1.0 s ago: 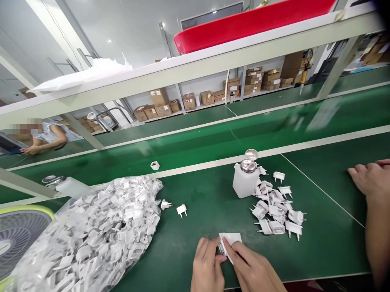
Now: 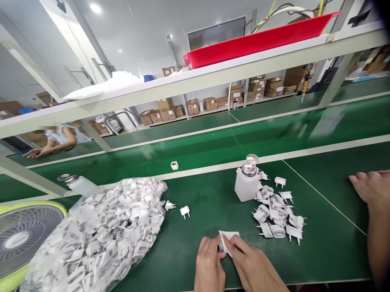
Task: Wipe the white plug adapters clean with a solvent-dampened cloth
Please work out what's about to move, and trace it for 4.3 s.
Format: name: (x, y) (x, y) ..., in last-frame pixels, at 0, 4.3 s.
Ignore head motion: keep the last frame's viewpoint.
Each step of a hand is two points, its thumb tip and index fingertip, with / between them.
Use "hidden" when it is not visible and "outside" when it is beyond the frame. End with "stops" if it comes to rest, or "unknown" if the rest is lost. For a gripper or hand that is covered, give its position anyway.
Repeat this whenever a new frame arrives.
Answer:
white cleaning cloth: (229, 239) (268, 277)
white plug adapter: (221, 245) (254, 253)
left hand: (214, 251)/(226, 239) (249, 268)/(247, 251)
right hand: (239, 254)/(220, 238) (264, 263)/(254, 258)

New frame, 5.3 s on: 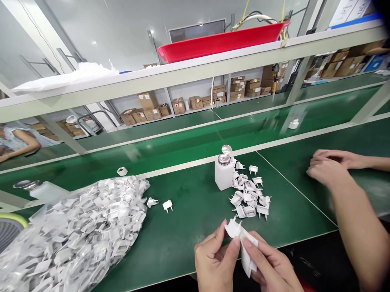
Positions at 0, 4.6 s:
white cleaning cloth: (248, 252) (274, 256)
white plug adapter: (233, 229) (241, 236)
left hand: (240, 238)/(232, 223) (240, 237)/(245, 233)
right hand: (243, 242)/(234, 239) (270, 254)/(266, 246)

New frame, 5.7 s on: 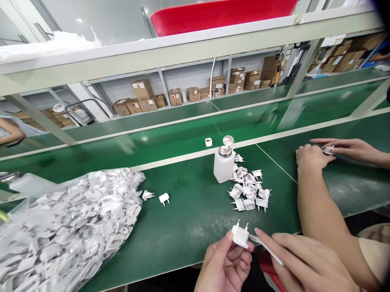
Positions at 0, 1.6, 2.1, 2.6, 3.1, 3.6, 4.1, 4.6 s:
white cleaning cloth: (266, 247) (260, 238) (226, 149) (225, 152) (200, 221) (203, 230) (201, 221) (200, 225)
white plug adapter: (164, 198) (156, 201) (173, 210) (191, 222) (195, 224) stops
left hand: (235, 229)/(244, 238) (174, 195)/(182, 190) (170, 216)/(180, 209) (187, 234)/(184, 205) (189, 230)/(197, 216) (185, 234)/(196, 218) (186, 235)/(198, 221) (187, 234)/(198, 221)
right hand: (279, 253)/(257, 238) (256, 201)/(257, 187) (232, 155)/(224, 149) (229, 156)/(222, 154) (206, 221)/(194, 214) (212, 240)/(195, 229) (209, 231)/(193, 221) (209, 236)/(193, 225)

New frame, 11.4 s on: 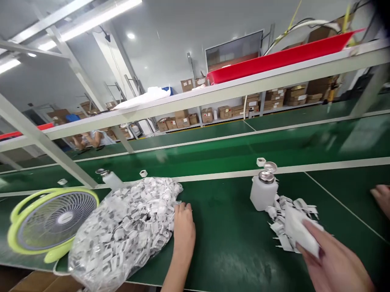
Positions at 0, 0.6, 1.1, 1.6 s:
white cleaning cloth: hidden (267, 177) (248, 239) (245, 264)
white plug adapter: (179, 204) (226, 243) (232, 252) (232, 254)
left hand: (182, 219)/(191, 206) (227, 234)/(222, 218) (233, 257)/(234, 244) (221, 259)/(234, 246)

